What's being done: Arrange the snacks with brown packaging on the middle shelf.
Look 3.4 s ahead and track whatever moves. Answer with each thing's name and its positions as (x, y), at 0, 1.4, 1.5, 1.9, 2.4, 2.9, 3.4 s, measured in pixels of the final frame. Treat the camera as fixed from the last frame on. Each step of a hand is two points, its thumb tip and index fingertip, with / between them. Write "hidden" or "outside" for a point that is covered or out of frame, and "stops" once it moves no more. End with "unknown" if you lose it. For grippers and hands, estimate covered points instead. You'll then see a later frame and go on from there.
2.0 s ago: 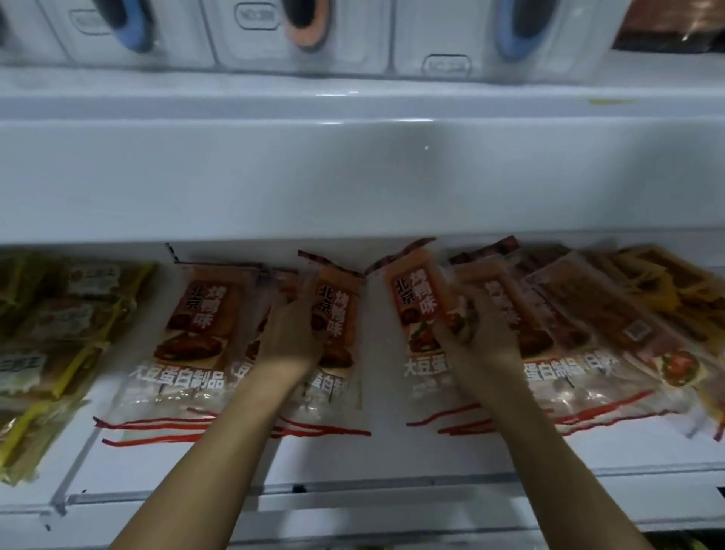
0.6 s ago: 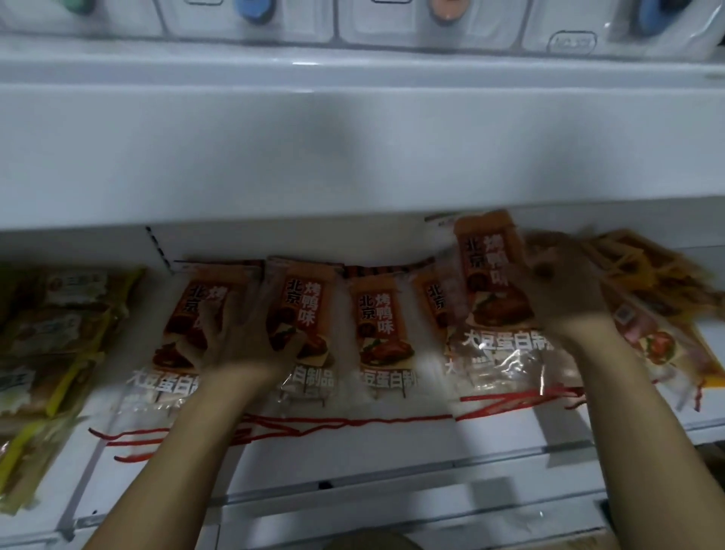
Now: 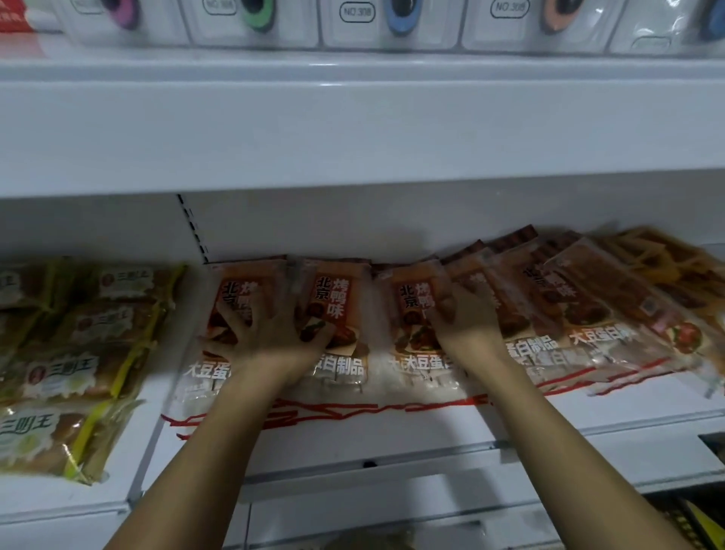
brown roast-duck flavor snack pack: (505, 318) (542, 311) (540, 308) (540, 290) (318, 321) (248, 332) (247, 324)
left hand: (333, 316)/(283, 260) (341, 318)/(304, 272) (340, 316)/(301, 271) (338, 313)/(306, 267) (298, 295)/(311, 292) (222, 300)/(212, 297) (385, 312)/(383, 311)
right hand: (432, 303)/(437, 296) (489, 298)/(502, 284) (517, 309)/(536, 289) (558, 296)/(549, 291) (324, 302)/(325, 302) (258, 310)/(267, 307) (490, 330)/(495, 323)

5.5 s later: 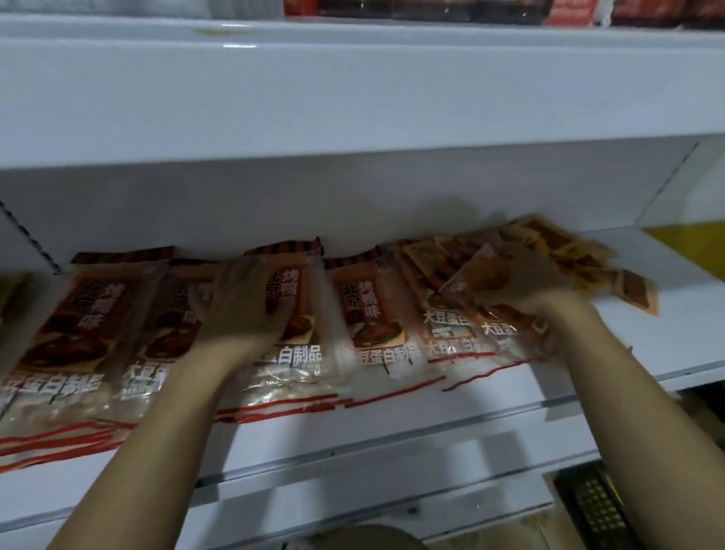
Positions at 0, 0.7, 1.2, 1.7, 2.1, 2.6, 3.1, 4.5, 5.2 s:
brown roast-duck flavor snack pack: (504, 293) (300, 297) (167, 325) (155, 321) (175, 330) (172, 334) stops
brown roast-duck flavor snack pack: (374, 323) (374, 323) (374, 323) (374, 323) (374, 323) (374, 323) (369, 318) (300, 305) (170, 329)
left hand: (291, 298)/(284, 267) (268, 272)/(250, 240) (130, 279)/(142, 277) (106, 280)/(120, 292) (105, 327)/(104, 291) (85, 331)/(81, 295) (131, 317)/(119, 269) (272, 295)/(286, 273) (111, 294)/(116, 294)
right hand: (473, 293)/(495, 255) (316, 259)/(339, 216) (186, 267)/(197, 261) (158, 292)/(169, 261) (170, 306)/(180, 280) (163, 305)/(202, 288) (268, 308)/(299, 284) (314, 294)/(322, 272) (165, 318)/(176, 297)

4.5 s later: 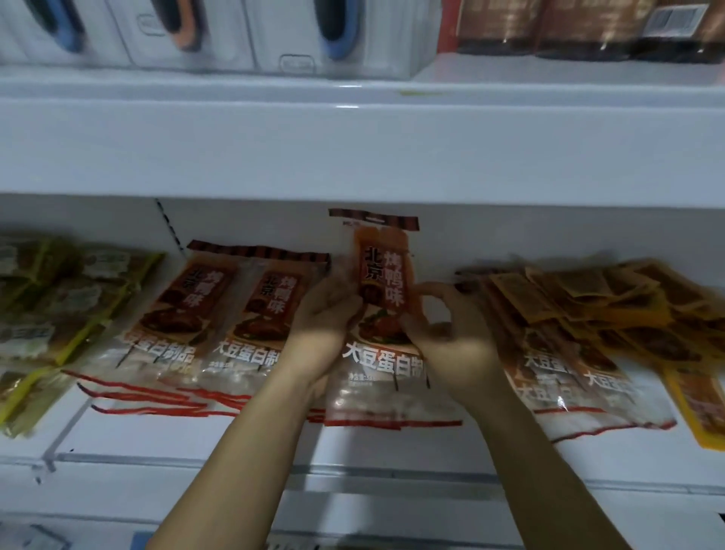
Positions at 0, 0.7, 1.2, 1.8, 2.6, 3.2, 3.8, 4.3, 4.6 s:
brown roast-duck flavor snack pack: (383, 320) (259, 319) (195, 322) (189, 315) (184, 310) stops
brown roast-duck flavor snack pack: (527, 354) (527, 354) (527, 354) (527, 354) (535, 349) (524, 355) (405, 331) (267, 314) (260, 320)
left hand: (362, 307)/(379, 288) (227, 282)/(230, 282) (154, 294)/(161, 288) (198, 288)/(210, 265) (483, 350)/(500, 339) (517, 338)/(477, 311) (383, 312)/(370, 283) (258, 307)/(257, 296) (253, 318)/(250, 291)
right hand: (402, 313)/(411, 292) (267, 311)/(277, 293) (188, 312)/(204, 298) (238, 306)/(245, 293) (526, 397)/(550, 345) (536, 370)/(521, 367) (439, 335)/(440, 308) (272, 327)/(270, 295) (263, 334)/(265, 314)

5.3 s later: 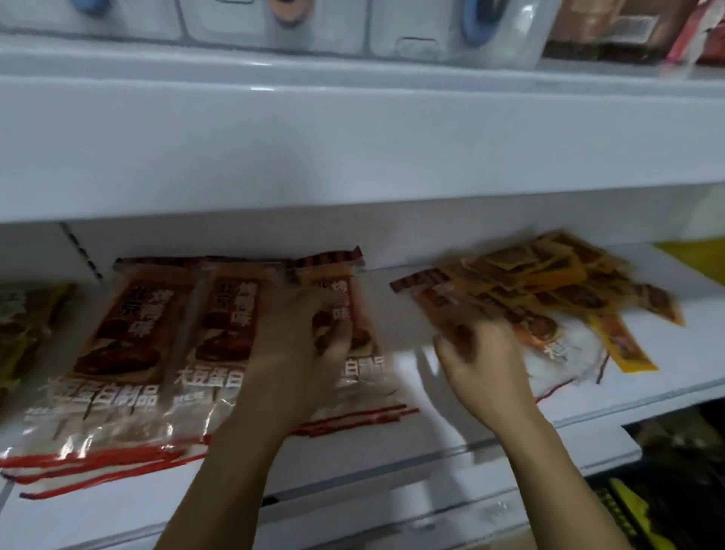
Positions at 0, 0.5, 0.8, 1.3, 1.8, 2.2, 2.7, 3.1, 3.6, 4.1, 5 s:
brown roast-duck flavor snack pack: (535, 329) (511, 325) (491, 330) (430, 332) (336, 321) (338, 329) stops
brown roast-duck flavor snack pack: (459, 327) (459, 327) (459, 327) (459, 327) (459, 327) (481, 335) (499, 328) (471, 318) (306, 314) (223, 339) (225, 342)
left hand: (346, 324)/(346, 312) (539, 349)/(542, 318) (516, 339)/(508, 316) (446, 344)/(444, 333) (334, 335)/(323, 313) (377, 326)/(372, 296) (518, 326)/(514, 319) (463, 327)/(458, 301) (270, 323)/(265, 294) (169, 341)/(174, 324) (339, 319)/(331, 283)
right hand: (441, 338)/(440, 326) (568, 357)/(560, 343) (586, 342)/(560, 345) (478, 351)/(475, 323) (348, 343)/(352, 311) (452, 348)/(473, 325) (503, 345)/(513, 327) (512, 336)/(511, 297) (334, 340)/(336, 282) (224, 359)/(237, 337) (425, 338)/(424, 312)

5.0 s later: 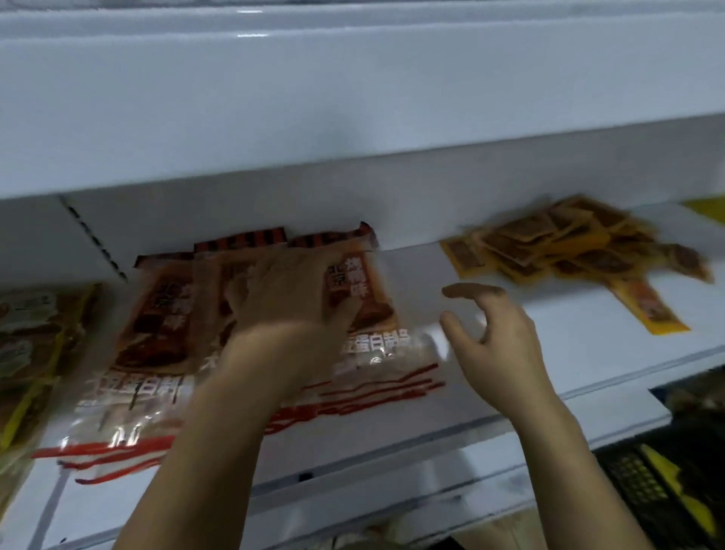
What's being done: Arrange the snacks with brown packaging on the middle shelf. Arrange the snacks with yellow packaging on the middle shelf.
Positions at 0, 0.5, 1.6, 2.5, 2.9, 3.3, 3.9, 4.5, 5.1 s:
bunch of small yellow snack packets: (542, 236) (542, 236) (531, 233) (512, 258) (508, 276) (501, 284) (472, 287) stops
small yellow snack packet: (464, 254) (464, 254) (464, 254) hidden hidden hidden (458, 254) (508, 246) (511, 242)
small yellow snack packet: hidden hidden hidden (593, 224) (595, 237) (579, 246) (541, 254) (539, 255) (526, 264)
left hand: (360, 297)/(348, 263) (553, 301)/(531, 272) (551, 215)/(504, 223) (528, 256)/(489, 228) (541, 276)/(499, 256) (536, 288)/(510, 261) (502, 273)/(458, 267) (500, 276)/(453, 267) (493, 276)/(464, 265)
right hand: (446, 311)/(444, 286) (577, 304)/(586, 271) (563, 256)/(565, 212) (581, 218)/(567, 207) (545, 258)/(527, 260) (543, 257)/(516, 253) (476, 282)/(458, 253) (528, 238)/(525, 240) (500, 251)/(487, 256)

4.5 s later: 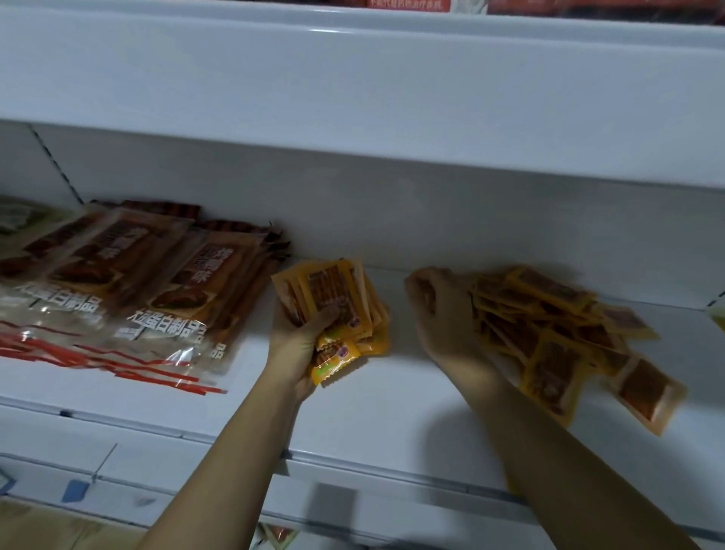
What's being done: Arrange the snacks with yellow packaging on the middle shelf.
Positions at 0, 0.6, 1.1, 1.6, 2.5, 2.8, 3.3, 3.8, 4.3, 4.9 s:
bunch of small yellow snack packets: (334, 314) (330, 315) (334, 311) (340, 316) (348, 324) (346, 324) (324, 323) (280, 353) (277, 351) (289, 361)
small yellow snack packet: (334, 295) (316, 299) (314, 298) (334, 301) (353, 290) (356, 286) (386, 260) (314, 267) (291, 269) (291, 269)
small yellow snack packet: hidden hidden hidden hidden hidden hidden (325, 302) (288, 329) (288, 327) (313, 337)
left hand: (341, 311)/(320, 288) (339, 309)/(333, 291) (336, 305)/(329, 288) (348, 311)/(344, 294) (359, 316)/(342, 292) (354, 309)/(343, 290) (339, 315)/(329, 297) (298, 342)/(295, 324) (295, 339)/(296, 321) (307, 348)/(311, 324)
right hand: (409, 285)/(408, 286) (357, 286)/(360, 289) (381, 260)/(377, 267) (351, 309)/(364, 279) (381, 287)/(380, 305) (388, 291)/(372, 300) (423, 270)/(413, 277) (343, 267)/(339, 261) (346, 244)/(353, 252) (306, 304)/(309, 303)

